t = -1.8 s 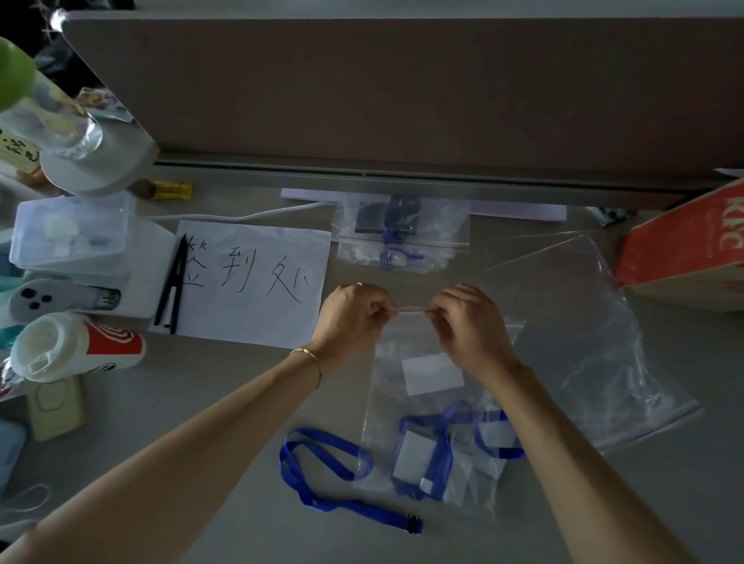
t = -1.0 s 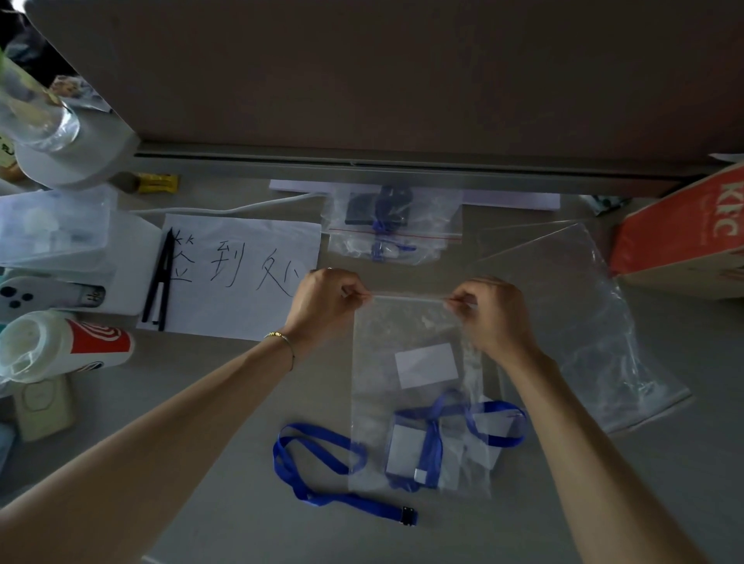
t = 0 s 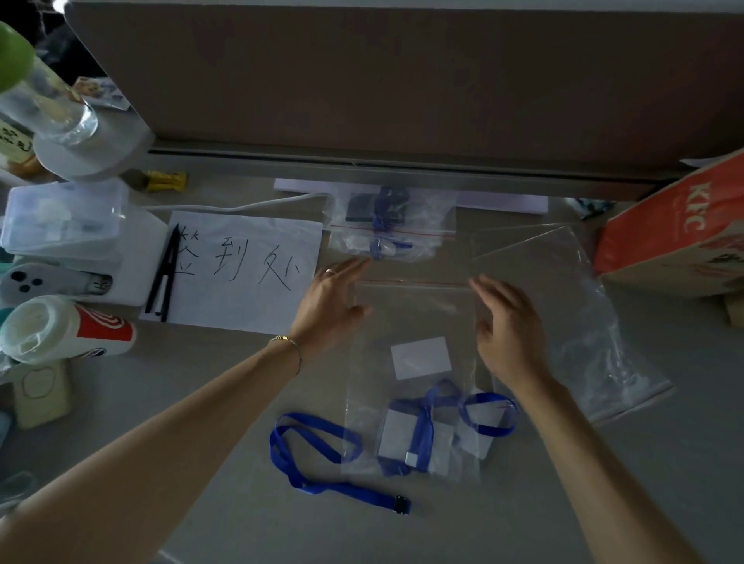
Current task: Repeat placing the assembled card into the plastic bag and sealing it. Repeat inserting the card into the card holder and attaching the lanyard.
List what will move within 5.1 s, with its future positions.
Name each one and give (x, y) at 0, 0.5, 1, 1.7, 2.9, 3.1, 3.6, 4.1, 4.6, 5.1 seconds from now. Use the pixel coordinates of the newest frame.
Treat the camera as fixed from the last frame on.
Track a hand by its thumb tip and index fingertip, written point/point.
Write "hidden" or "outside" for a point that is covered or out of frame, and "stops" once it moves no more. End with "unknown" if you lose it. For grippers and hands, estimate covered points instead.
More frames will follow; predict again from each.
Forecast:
clear zip bag with badge and lanyard: (412, 381) (410, 368) (396, 351) (395, 344) (394, 328) (393, 327) (389, 335) (390, 314) (390, 229) (392, 213)
left hand: (364, 308)/(366, 261) (406, 468)/(424, 400) (379, 421)/(410, 383) (363, 355)/(375, 327) (371, 324)/(356, 317) (369, 325)/(360, 326) (375, 334)/(356, 310) (352, 256)/(359, 267) (335, 212)/(339, 214) (342, 200)/(342, 207)
right hand: (485, 321)/(477, 284) (428, 489)/(416, 427) (462, 414)/(438, 381) (448, 402)/(402, 353) (420, 361)/(401, 321) (424, 357)/(403, 322) (400, 340)/(398, 335) (394, 297)/(382, 290) (436, 234)/(435, 227) (441, 203)/(447, 196)

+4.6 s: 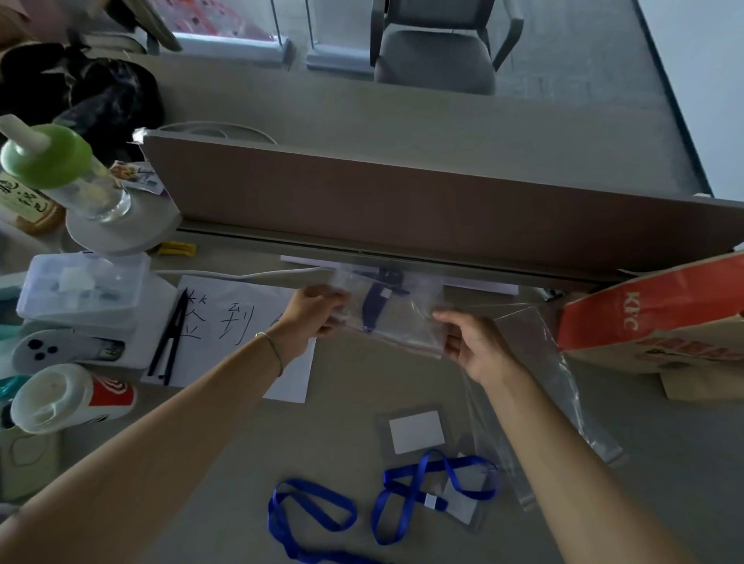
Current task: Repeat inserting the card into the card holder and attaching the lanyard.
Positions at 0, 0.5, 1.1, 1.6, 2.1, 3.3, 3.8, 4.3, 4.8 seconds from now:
clear zip bag with badge and lanyard: (389, 309) (390, 290) stops
clear card holder with white card: (416, 431) (416, 431) (416, 431) (416, 431) (424, 436) (333, 472) (333, 499) (350, 488) (366, 484)
blue lanyard: (424, 487) (424, 487) (424, 487) (424, 487) (429, 495) (412, 499) (427, 533) (382, 536) (379, 532)
left hand: (345, 295)/(348, 297) (348, 281)/(347, 286) (329, 294)/(337, 285) (401, 432)/(394, 400) (410, 448)/(400, 402) (337, 469)/(331, 459) (314, 500)/(324, 491) (327, 484)/(361, 448) (337, 454)/(363, 444)
right hand: (431, 320)/(430, 314) (433, 287)/(438, 283) (449, 309)/(448, 297) (467, 453)/(459, 445) (454, 513)/(445, 506) (438, 512)/(420, 498) (413, 479)/(412, 508) (372, 473)/(369, 499) (371, 462)/(359, 483)

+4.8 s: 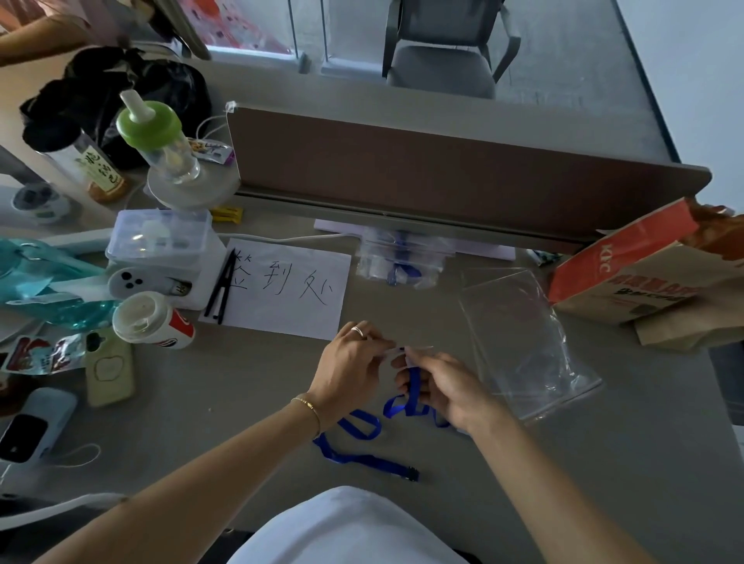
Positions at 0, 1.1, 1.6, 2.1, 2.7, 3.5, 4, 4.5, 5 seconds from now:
clear card holder with white card: (401, 358) (399, 375) (376, 410) (372, 353) (382, 322) (386, 376) (411, 354) (475, 362) (591, 438)
blue lanyard: (410, 395) (395, 387) (400, 393) (388, 354) (384, 352) (387, 371) (413, 356) (471, 359) (587, 435)
left hand: (374, 351)/(395, 343) (380, 367)/(387, 359) (367, 381)/(372, 388) (352, 330)/(350, 340) (361, 325)/(358, 323) (369, 339)/(371, 346) (397, 348)/(396, 370) (462, 369)/(462, 367) (545, 421)/(535, 404)
right hand: (403, 350)/(393, 367) (416, 393)/(423, 412) (420, 376)/(422, 390) (406, 349)/(418, 378) (395, 380)/(402, 410) (417, 357)/(415, 377) (413, 369)/(412, 387) (481, 374)/(475, 371) (602, 447)/(608, 440)

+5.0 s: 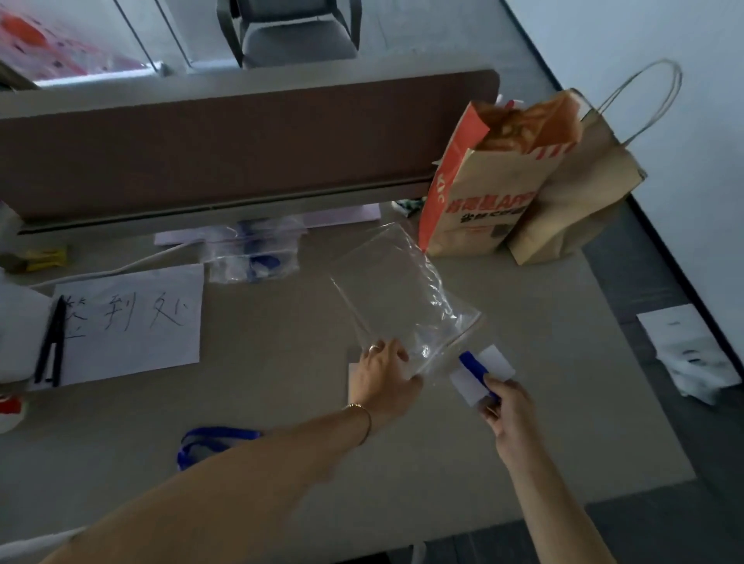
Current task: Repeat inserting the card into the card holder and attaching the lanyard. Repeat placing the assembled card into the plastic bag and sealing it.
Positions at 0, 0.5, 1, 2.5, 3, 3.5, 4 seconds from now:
clear zip bag: (401, 297) (404, 297) (404, 297) (349, 315) (244, 353) (239, 347) (267, 328)
clear card holder with white card: (481, 374) (462, 376) (433, 348) hidden hidden (269, 390) (269, 390)
blue lanyard: (478, 372) (457, 373) (432, 341) (360, 325) (322, 352) (283, 379) (283, 379)
left hand: (417, 376)/(407, 360) (409, 359)/(417, 360) (398, 371)/(408, 369) (281, 312)/(288, 306) (81, 333)/(140, 349) (165, 297)/(172, 288) (271, 375)/(283, 367)
right hand: (483, 381)/(485, 372) (471, 376)/(474, 377) (449, 345)/(450, 350) (406, 299)/(404, 297) (361, 306)/(319, 326) (316, 278)/(315, 262) (285, 367)/(276, 351)

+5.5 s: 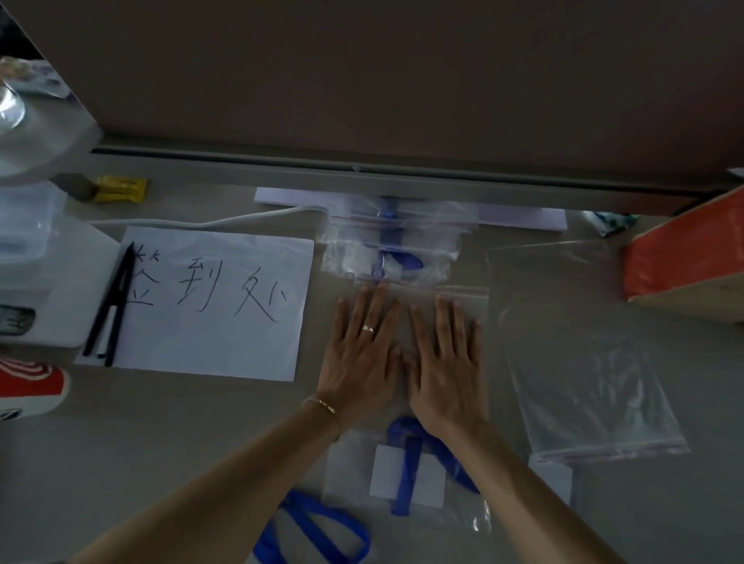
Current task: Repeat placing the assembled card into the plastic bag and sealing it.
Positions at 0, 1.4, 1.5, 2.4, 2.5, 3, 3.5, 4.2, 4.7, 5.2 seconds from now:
clear zip bag: (407, 401) (411, 440) (412, 439) (407, 422) (406, 420) (404, 417) (401, 410) (405, 394) (410, 394) (413, 395)
clear card holder with white card: (408, 476) (422, 512) (423, 513) (422, 506) (422, 504) (422, 498) (417, 490) (413, 476) stops
blue lanyard: (416, 454) (439, 482) (439, 482) (435, 479) (436, 477) (434, 471) (430, 463) (428, 452) (415, 458) (415, 441)
left hand: (396, 344)/(394, 302) (337, 344)/(353, 325) (325, 340)/(343, 320) (332, 328)/(330, 330) (332, 326)/(331, 328) (330, 321)/(327, 323) (329, 313)/(328, 315) (339, 289)/(347, 293) (403, 489)/(418, 427) (401, 510)/(425, 442)
right hand: (407, 352)/(423, 307) (370, 336)/(364, 338) (371, 333)/(359, 334) (390, 324)/(386, 319) (400, 319)/(395, 317) (429, 313)/(423, 311) (445, 306)/(429, 306) (466, 285)/(455, 277) (453, 462)/(433, 447) (470, 524)/(433, 459)

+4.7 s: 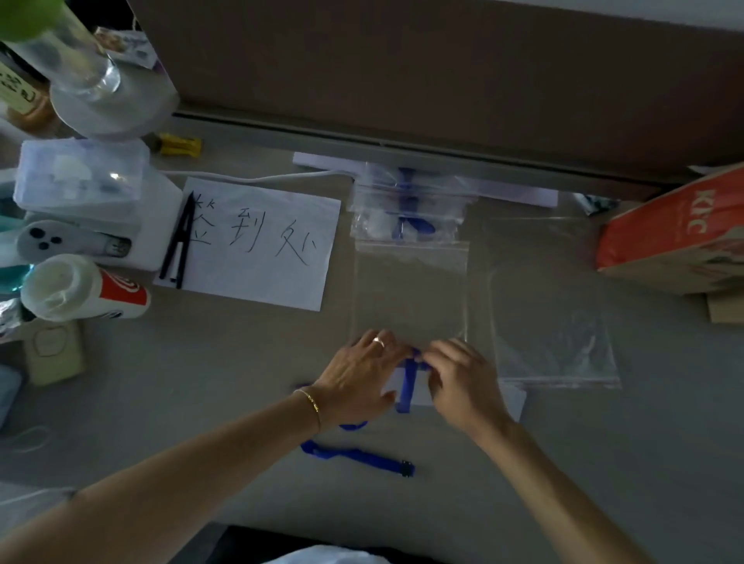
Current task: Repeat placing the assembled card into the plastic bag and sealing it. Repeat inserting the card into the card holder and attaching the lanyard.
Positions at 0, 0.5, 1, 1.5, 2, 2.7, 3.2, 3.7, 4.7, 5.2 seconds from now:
clear zip bag: (409, 323) (411, 323) (404, 311) (410, 313) (416, 311) (418, 316) (421, 314) (407, 252) (393, 259) (393, 259)
clear card holder with white card: (409, 387) (410, 386) (411, 351) (401, 346) (409, 323) (410, 323) (420, 325) (401, 261) (396, 268) (396, 268)
blue lanyard: (409, 374) (411, 365) (404, 350) (404, 346) (418, 318) (413, 317) (430, 314) (409, 252) (407, 258) (407, 258)
clear card holder with white card: (513, 401) (513, 401) (513, 401) (513, 401) (513, 401) (513, 401) (513, 401) (513, 401) (513, 401) (502, 420)
left hand: (398, 389)/(413, 349) (395, 406)/(418, 361) (377, 344)/(398, 318) (373, 328)/(390, 311) (369, 294)/(369, 312) (382, 300)/(382, 296) (375, 305)/(388, 300) (348, 232)/(367, 229) (410, 373)/(432, 358) (489, 410)/(490, 399)
right hand: (437, 375)/(423, 364) (444, 420)/(422, 374) (446, 347)/(436, 318) (435, 372)/(417, 335) (443, 324)/(437, 308) (441, 360)/(424, 329) (457, 313)/(490, 268) (449, 260)/(459, 274) (514, 409)/(505, 386) (514, 450)/(524, 396)

